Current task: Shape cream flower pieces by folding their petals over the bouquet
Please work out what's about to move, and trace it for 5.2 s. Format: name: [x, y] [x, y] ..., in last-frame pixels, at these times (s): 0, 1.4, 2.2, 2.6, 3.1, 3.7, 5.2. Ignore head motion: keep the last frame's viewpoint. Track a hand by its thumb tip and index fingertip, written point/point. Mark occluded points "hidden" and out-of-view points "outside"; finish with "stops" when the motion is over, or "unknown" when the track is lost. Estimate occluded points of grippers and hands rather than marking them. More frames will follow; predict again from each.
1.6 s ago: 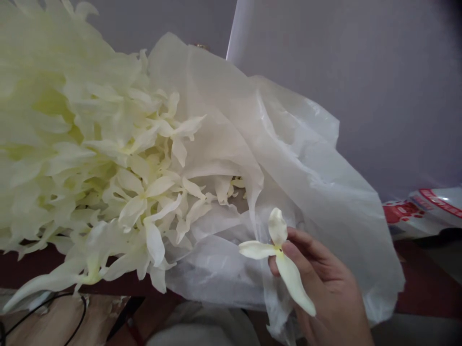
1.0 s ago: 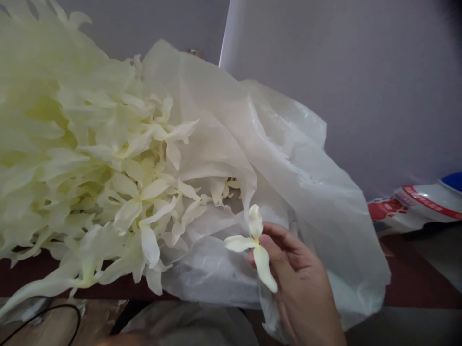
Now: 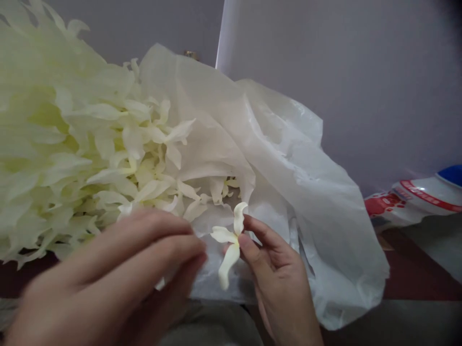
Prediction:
cream three-petal flower stack: [237, 240] [241, 241] [237, 234] [237, 237] [236, 236] [249, 260] [248, 248]
left hand: [197, 258]/[201, 252] [239, 250]/[244, 261] [237, 240]/[243, 242] [231, 241]/[239, 245] [232, 236]/[242, 248] [246, 266]/[268, 248] [247, 251]/[251, 263]
right hand: [238, 231]/[237, 217] [246, 244]/[238, 243] [241, 239]/[231, 236] [246, 246]/[233, 243] [244, 244]/[232, 235] [245, 227]/[240, 231] [242, 254]/[237, 246]

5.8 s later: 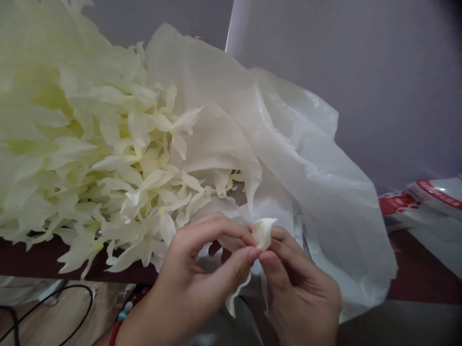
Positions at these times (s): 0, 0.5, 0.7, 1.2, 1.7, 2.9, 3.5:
cream three-petal flower stack: [257, 242] [255, 242] [255, 244] [254, 238] [254, 235] stops
left hand: [256, 247]/[261, 257] [258, 242]/[260, 249] [255, 236]/[257, 246] [242, 239]/[252, 241] [242, 244]/[255, 241] [261, 247]/[274, 252] [248, 241]/[260, 248]
right hand: [250, 247]/[244, 246] [246, 247]/[248, 233] [250, 245]/[242, 239] [248, 243]/[250, 229] [254, 237]/[257, 234] [257, 241]/[257, 234] [253, 238]/[248, 238]

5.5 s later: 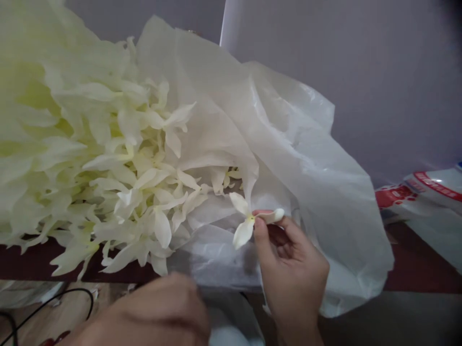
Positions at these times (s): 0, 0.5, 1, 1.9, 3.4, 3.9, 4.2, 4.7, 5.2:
cream three-petal flower stack: [251, 218] [248, 230] [238, 243] [257, 237] [263, 240] [259, 244] [256, 253] [258, 257] [261, 257]
right hand: [258, 219]/[253, 217] [251, 218]/[242, 215] [244, 233]/[232, 213] [270, 258]/[253, 225] [257, 249]/[259, 218] [252, 251]/[256, 220] [250, 255]/[244, 225] [263, 240]/[238, 233] [272, 251]/[241, 232]

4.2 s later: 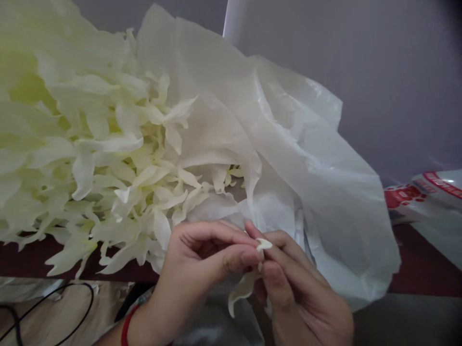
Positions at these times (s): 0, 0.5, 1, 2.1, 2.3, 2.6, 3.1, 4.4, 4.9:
cream three-petal flower stack: [260, 255] [262, 258] [264, 259] [270, 261] [265, 257] [257, 249] [268, 245] [258, 246] [252, 236]
left hand: [269, 254]/[261, 246] [271, 256]/[275, 255] [275, 255]/[276, 264] [261, 266]/[276, 283] [259, 271]/[267, 291] [252, 250]/[247, 245] [261, 253]/[277, 258] [245, 254]/[254, 266] [244, 247]/[253, 257]
right hand: [253, 257]/[246, 225] [266, 241]/[240, 232] [276, 253]/[244, 232] [265, 234]/[259, 227] [265, 237]/[255, 254] [255, 265]/[261, 247] [261, 252]/[262, 237] [258, 240]/[253, 237] [249, 235]/[246, 238]

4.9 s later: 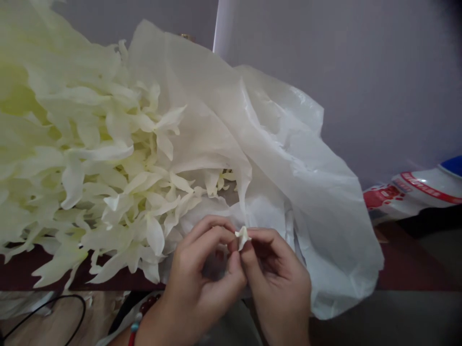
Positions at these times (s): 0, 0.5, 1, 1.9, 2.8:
cream three-petal flower stack: [242, 239] [241, 243] [247, 256] [231, 246] [247, 245]
left hand: [234, 251]/[242, 260] [240, 240]/[230, 236] [243, 260]/[230, 259] [230, 236]/[227, 238] [250, 253]/[255, 255]
right hand: [240, 238]/[236, 242] [246, 235]/[242, 237] [244, 233]/[242, 242] [231, 269]/[230, 252] [248, 245]/[230, 247]

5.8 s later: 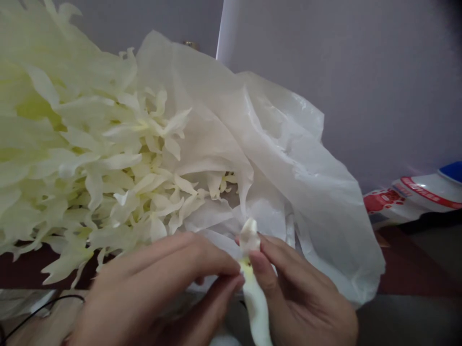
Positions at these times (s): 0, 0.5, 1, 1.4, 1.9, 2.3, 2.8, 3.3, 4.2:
cream three-petal flower stack: [247, 261] [242, 252] [242, 253] [250, 251] [255, 247] [261, 235] [248, 224] stops
right hand: [248, 250]/[241, 241] [238, 264]/[235, 249] [240, 248]/[242, 236] [246, 247]/[255, 236] [249, 242]/[247, 236] [257, 234]/[252, 224] [250, 223]/[245, 220] [259, 227]/[249, 229] [258, 222]/[249, 221]

